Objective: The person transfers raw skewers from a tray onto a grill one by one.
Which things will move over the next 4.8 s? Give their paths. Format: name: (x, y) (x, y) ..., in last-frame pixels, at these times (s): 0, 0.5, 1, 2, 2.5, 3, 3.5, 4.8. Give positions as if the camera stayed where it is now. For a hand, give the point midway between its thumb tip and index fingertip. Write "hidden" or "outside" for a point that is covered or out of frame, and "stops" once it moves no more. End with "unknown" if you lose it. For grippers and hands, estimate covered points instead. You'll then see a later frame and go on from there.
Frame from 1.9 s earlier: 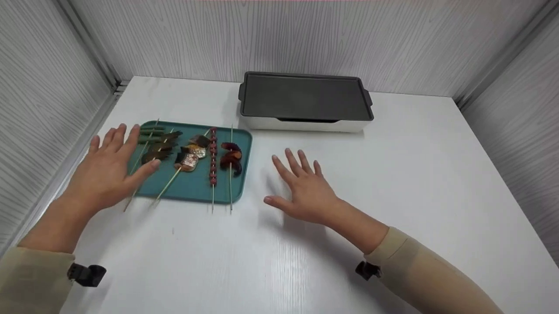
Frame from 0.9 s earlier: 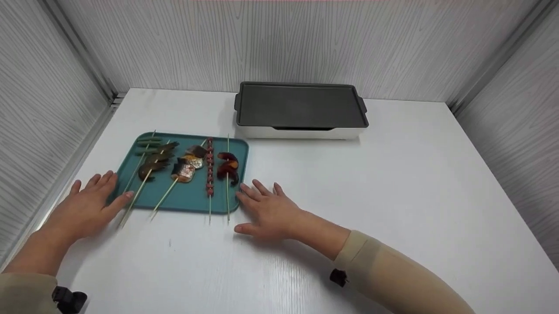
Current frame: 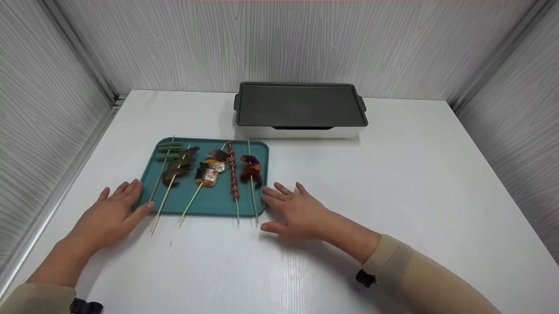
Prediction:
teal plastic tray: (205, 176) (201, 176) (225, 176) (265, 176) stops
dark red octopus skewer: (252, 172) (252, 172) (252, 172) (252, 172) (252, 172) (252, 172) (252, 172) (279, 173)
left hand: (144, 191) (143, 192) (168, 194) (208, 195) (206, 196) (208, 192) (209, 191) unknown
right hand: (258, 206) (258, 205) (283, 200) (322, 193) (322, 192) (323, 191) (322, 189) (318, 204)

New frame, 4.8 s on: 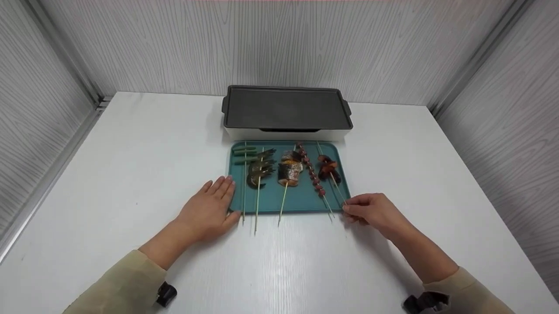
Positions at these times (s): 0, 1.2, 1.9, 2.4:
dark red octopus skewer: (328, 170) (338, 151) (341, 117) (338, 108)
right hand: (339, 202) (349, 194) (345, 151) (340, 139)

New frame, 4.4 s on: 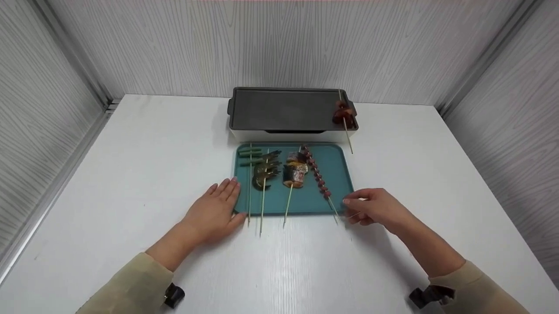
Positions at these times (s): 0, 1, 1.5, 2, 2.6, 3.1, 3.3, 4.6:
red meat cube skewer: (316, 173) (316, 173) (316, 172) (321, 168) (328, 144) (325, 116) (326, 107) (320, 104)
right hand: (340, 196) (329, 205) (328, 205) (336, 203) (342, 185) (334, 151) (330, 140) (321, 127)

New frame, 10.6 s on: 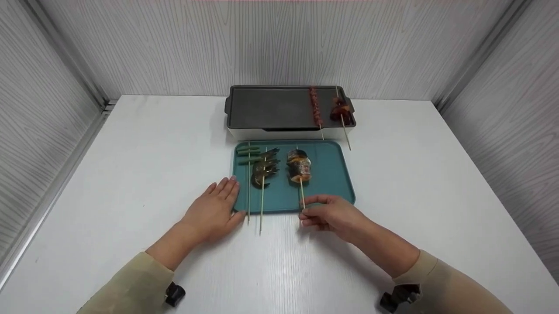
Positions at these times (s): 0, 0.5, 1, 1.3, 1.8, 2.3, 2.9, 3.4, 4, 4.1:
fish chunk skewer: (299, 167) (299, 166) (302, 162) (303, 153) (307, 127) (302, 100) (300, 95) (298, 100) (295, 105) (295, 105)
right hand: (298, 203) (304, 201) (310, 198) (313, 192) (314, 167) (305, 138) (297, 127) (294, 128) stops

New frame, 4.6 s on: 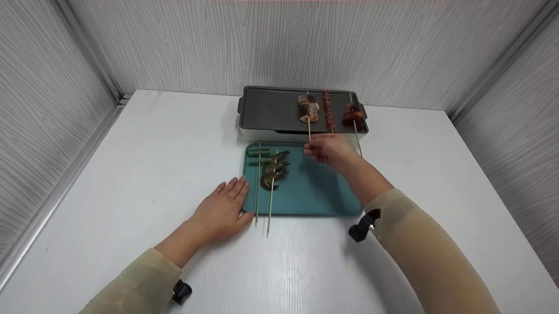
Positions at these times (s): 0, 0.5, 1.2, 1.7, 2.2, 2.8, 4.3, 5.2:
right hand: (306, 135) (317, 146) (342, 175) (340, 188) unknown

